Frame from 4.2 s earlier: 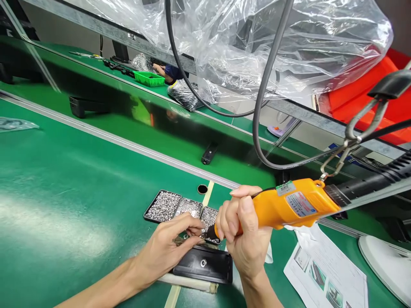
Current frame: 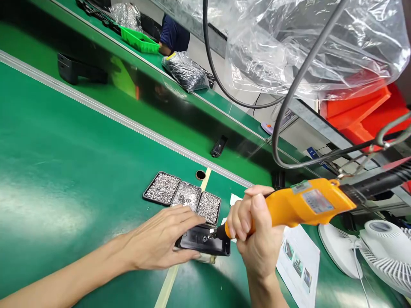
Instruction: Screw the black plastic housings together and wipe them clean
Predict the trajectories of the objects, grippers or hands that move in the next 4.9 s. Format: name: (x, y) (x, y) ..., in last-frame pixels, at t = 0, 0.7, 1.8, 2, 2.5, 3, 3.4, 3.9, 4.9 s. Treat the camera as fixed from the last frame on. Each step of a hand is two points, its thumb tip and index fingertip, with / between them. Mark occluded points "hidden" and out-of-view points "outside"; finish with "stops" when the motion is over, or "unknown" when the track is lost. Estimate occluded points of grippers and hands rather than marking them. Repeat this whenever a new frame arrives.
orange electric screwdriver: (292, 206) (281, 214) (311, 210) (250, 163) (230, 138) stops
black plastic housing: (204, 240) (204, 242) (202, 238) (202, 239) (191, 197) (191, 199) (194, 201) stops
white wiping cloth: (235, 202) (235, 202) (235, 202) (235, 202) (234, 216) (211, 190) (207, 193) (203, 200) (221, 207)
left hand: (196, 249)/(208, 225) (196, 251)/(207, 225) (193, 249)/(204, 229) (198, 251)/(209, 225) (193, 187)/(196, 188) (190, 188)/(199, 187) (192, 188)/(201, 190) (193, 190)/(201, 193) (191, 187)/(202, 196)
right hand: (259, 193)/(251, 194) (242, 202)/(239, 201) (276, 194)/(263, 196) (247, 170)/(249, 158) (246, 219)/(243, 218) (203, 204)/(195, 194) (202, 207)/(193, 206) (198, 211)/(188, 211) (233, 205)/(233, 195)

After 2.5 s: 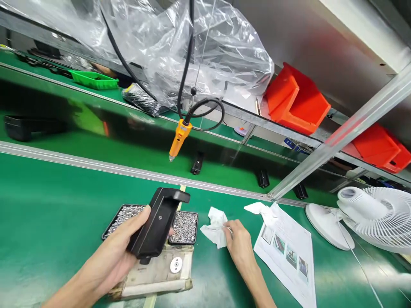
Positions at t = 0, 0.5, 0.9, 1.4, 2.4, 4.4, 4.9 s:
black plastic housing: (157, 222) (156, 224) (158, 225) (157, 226) (159, 227) (92, 132) (99, 141)
white wiping cloth: (215, 228) (171, 209) (168, 213) (167, 222) (193, 222) hidden (236, 225)
left hand: (154, 211)/(164, 211) (152, 213)/(165, 209) (152, 212)/(165, 212) (152, 214)/(165, 215) (151, 212)/(169, 218) (83, 127)/(69, 118) unknown
right hand: (228, 226)/(225, 226) (164, 226)/(150, 218) (162, 229)/(147, 231) (157, 235)/(142, 238) (191, 217)/(195, 207) unknown

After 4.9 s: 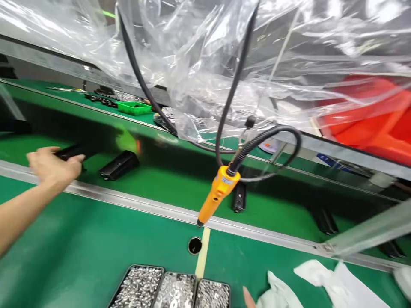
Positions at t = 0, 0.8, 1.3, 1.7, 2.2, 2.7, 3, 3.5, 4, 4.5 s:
black plastic housing: hidden (101, 272) (102, 283) (107, 282) (119, 284) outside outside hidden outside outside

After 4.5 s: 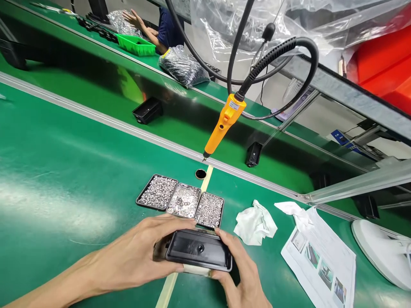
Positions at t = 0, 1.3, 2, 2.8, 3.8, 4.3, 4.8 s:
orange electric screwdriver: (224, 125) (224, 125) (224, 125) (224, 125) (224, 125) (223, 126) (256, 157)
small metal washer: hidden hidden (187, 201) (199, 249) stops
left hand: (181, 267)/(196, 224) (180, 215)/(186, 213) (187, 201)/(185, 207) (179, 282)/(201, 250) (160, 192)/(159, 201) (160, 184)/(162, 193) (172, 193)/(177, 193)
right hand: (216, 270)/(221, 234) (247, 237)/(231, 221) (234, 228)/(225, 220) (231, 227)/(223, 222) (233, 226)/(229, 220) (216, 138)/(228, 128) (241, 156)/(247, 141)

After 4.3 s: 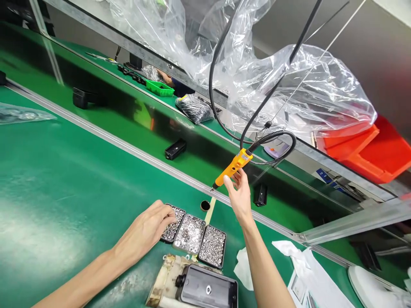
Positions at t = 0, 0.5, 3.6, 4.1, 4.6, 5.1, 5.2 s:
orange electric screwdriver: (233, 169) (262, 200) (235, 181) (233, 181) (244, 182) (282, 251) (279, 258)
left hand: (174, 215)/(172, 224) (185, 225)/(189, 225) unknown
right hand: (228, 177)/(235, 169) (251, 198)/(254, 185) (223, 173)/(225, 178) (222, 172)/(223, 178) (231, 173)/(233, 178) (258, 234)/(250, 233) (252, 240)/(246, 239)

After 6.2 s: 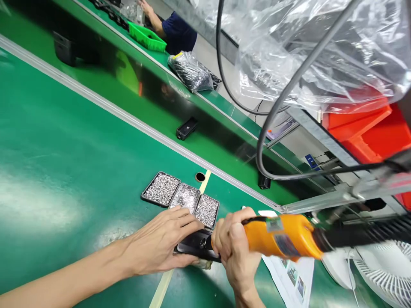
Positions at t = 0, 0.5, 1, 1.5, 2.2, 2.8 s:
orange electric screwdriver: (273, 237) (237, 161) (237, 130) stops
black plastic housing: (199, 245) (202, 246) (201, 205) (198, 208) (197, 213) (197, 214)
white wiping cloth: (249, 224) (249, 224) (237, 226) (200, 213) (199, 222) (202, 220)
left hand: (197, 257)/(204, 234) (198, 254)/(208, 230) (201, 197)/(204, 202) (191, 202)/(197, 202) (195, 207)/(196, 201) (194, 209)/(195, 202)
right hand: (237, 221)/(235, 232) (233, 179)/(241, 164) (249, 224)/(245, 220) (204, 238)/(198, 222) (207, 239)/(203, 223) (205, 238)/(205, 224)

